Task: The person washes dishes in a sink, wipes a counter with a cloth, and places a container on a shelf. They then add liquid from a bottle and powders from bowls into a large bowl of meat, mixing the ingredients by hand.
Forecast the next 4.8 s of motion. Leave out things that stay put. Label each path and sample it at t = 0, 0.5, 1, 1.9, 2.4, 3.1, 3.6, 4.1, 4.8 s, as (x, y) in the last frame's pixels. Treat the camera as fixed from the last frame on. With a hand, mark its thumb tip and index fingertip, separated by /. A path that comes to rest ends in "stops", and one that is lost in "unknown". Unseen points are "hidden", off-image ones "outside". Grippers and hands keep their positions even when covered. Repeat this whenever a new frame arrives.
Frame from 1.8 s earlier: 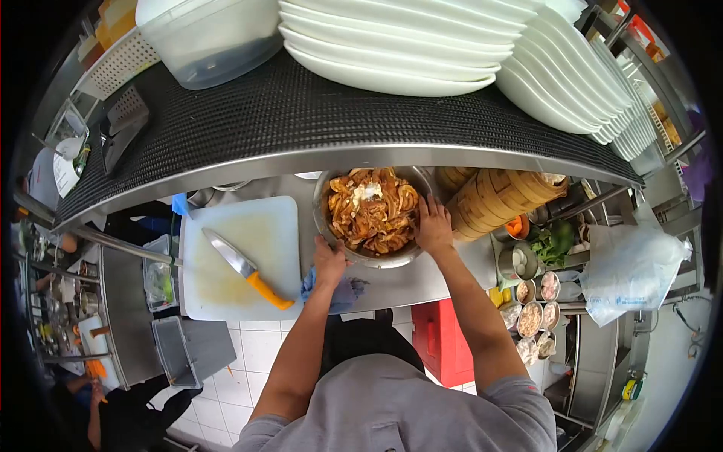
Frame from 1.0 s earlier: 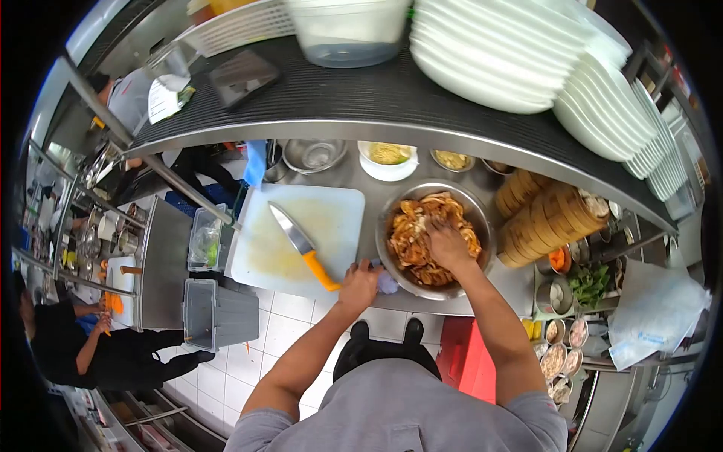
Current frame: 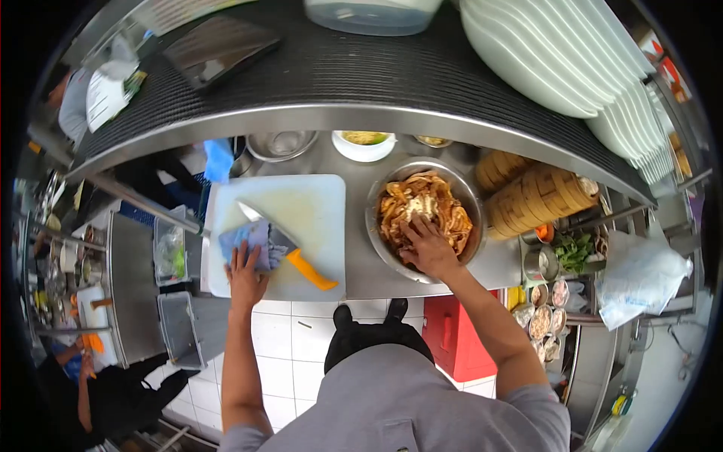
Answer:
large steel mixing bowl: (425, 219) (429, 220) (410, 231) stops
marinated meat pieces: (425, 217) (429, 219) (420, 230) (414, 230) (421, 237) (409, 238) (411, 233) (419, 228) (408, 236)
left hand: (260, 273)/(256, 249) (396, 230)/(382, 208) (362, 239)/(346, 219) (409, 231)/(384, 209) (418, 227)/(399, 201) (412, 236)/(377, 250) (405, 227)/(380, 222) (411, 227)/(403, 212) (421, 238)/(375, 241)
right hand: (407, 247)/(409, 223) (420, 222)/(421, 210) (446, 231)/(450, 225) (422, 227)/(414, 209) (435, 228)/(436, 197) (427, 217)/(435, 202) (419, 219)/(405, 205) (436, 211)/(431, 190) (436, 226)/(435, 222)

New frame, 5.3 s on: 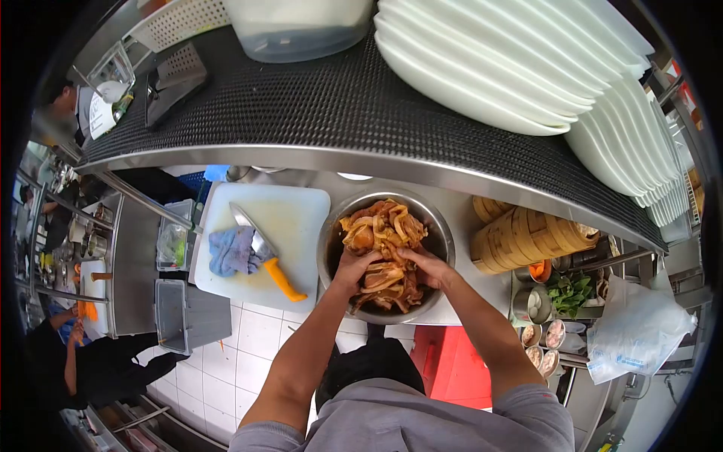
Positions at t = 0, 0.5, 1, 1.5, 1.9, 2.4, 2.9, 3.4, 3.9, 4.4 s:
left hand: (381, 254)/(375, 237) (391, 236)/(385, 227) (377, 253)/(367, 245) (367, 260)/(364, 264) (379, 257)/(374, 255) (381, 260)/(377, 246) (374, 245)/(372, 239) (384, 240)/(355, 220) (377, 233)/(374, 223) (368, 226)/(381, 230)
right hand: (400, 252)/(399, 242) (413, 243)/(416, 233) (405, 264)/(413, 262) (389, 233)/(402, 214) (395, 236)/(398, 223) (398, 229)/(410, 215) (402, 255)/(418, 250) (412, 253)/(411, 257) (403, 250)/(408, 240) (383, 248)/(399, 225)

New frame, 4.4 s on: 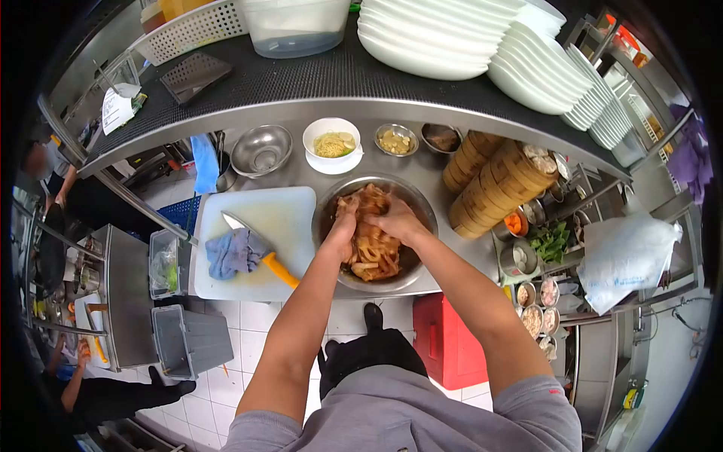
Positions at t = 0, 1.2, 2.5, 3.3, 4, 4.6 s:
marinated meat pieces: (371, 231) (375, 224) (382, 219) (378, 223) (373, 223) (380, 220)
left hand: (355, 202)/(367, 206) (357, 221)/(367, 224) (382, 214)/(365, 211) (364, 204)/(372, 213) (373, 229)/(364, 235) (371, 220)/(367, 221)
right hand: (372, 218)/(382, 198) (392, 210)/(393, 204) (399, 201)/(391, 211) (381, 193)/(392, 192) (374, 198)/(378, 186) (390, 207)/(393, 198)

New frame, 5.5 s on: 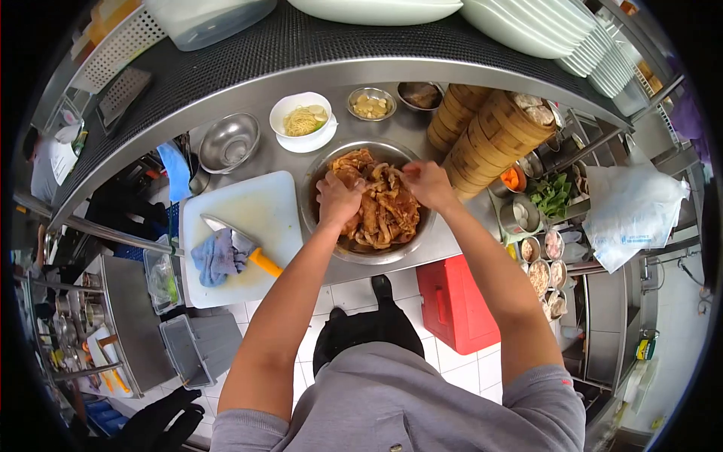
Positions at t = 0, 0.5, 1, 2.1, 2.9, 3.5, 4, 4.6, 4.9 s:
left hand: (365, 181)/(331, 173) (360, 169)/(351, 173) (363, 158)/(360, 166) (357, 194)/(349, 204) (371, 198)/(361, 191) (365, 161)/(360, 155) (369, 170)/(345, 165) (351, 190)/(353, 189) (355, 187)/(355, 180)
right hand: (405, 175)/(406, 172) (395, 160)/(381, 181) (380, 166)/(378, 163) (368, 162)/(385, 161) (384, 183)/(395, 165) (392, 163)/(399, 160) (408, 203)/(414, 199) (381, 189)/(382, 195) (388, 193)/(387, 189)

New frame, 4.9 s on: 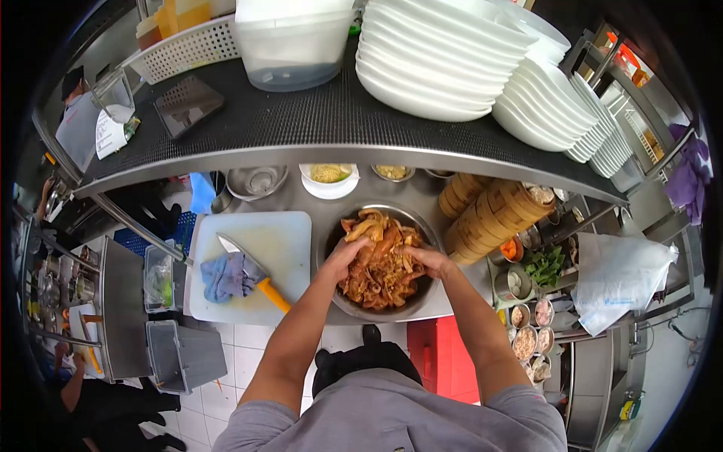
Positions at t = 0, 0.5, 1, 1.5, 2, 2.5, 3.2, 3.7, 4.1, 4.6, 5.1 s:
left hand: (370, 242)/(370, 235) (377, 247)/(380, 232) (380, 278)/(352, 275) (357, 256)/(355, 261) (371, 249)/(376, 245) (366, 252)/(369, 229) (371, 237)/(357, 233) (373, 245)/(369, 245) (393, 243)/(378, 222) (373, 252)/(368, 240) (375, 265)/(362, 276)
right hand: (397, 251)/(397, 247) (408, 250)/(415, 226) (409, 259)/(411, 240) (380, 227)/(376, 238) (390, 230)/(391, 216) (401, 247)/(408, 229) (408, 246)/(415, 248) (395, 244)/(403, 232) (400, 247)/(409, 233) (407, 263)/(411, 258) (380, 226)/(390, 227)

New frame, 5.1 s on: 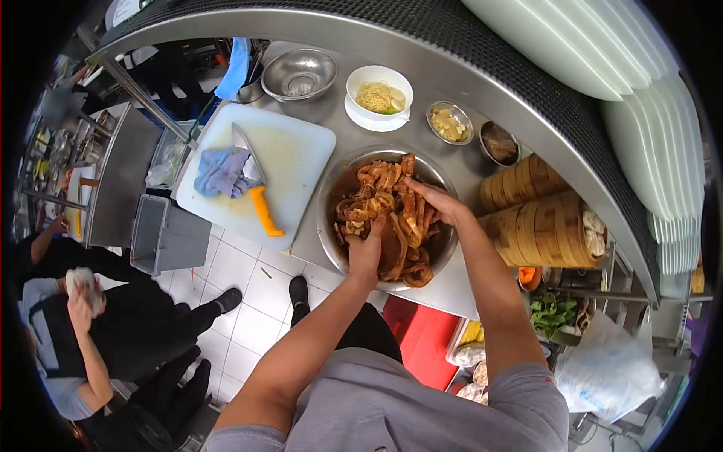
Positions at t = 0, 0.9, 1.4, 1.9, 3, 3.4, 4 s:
marinated meat pieces: (390, 218) (400, 214) (394, 214) (387, 214) (408, 228) (408, 228) (403, 221)
left hand: (380, 221)/(363, 226) (390, 185)/(383, 179) (392, 214)/(381, 202) (374, 220)/(375, 223) (407, 215)/(394, 199) (419, 205)/(406, 169) (419, 188)/(405, 189)
right hand: (407, 180)/(419, 187) (417, 185)/(428, 171) (421, 216)/(422, 210) (391, 181)/(405, 164) (427, 211)/(437, 187) (442, 222)/(451, 217) (437, 199)/(416, 206)

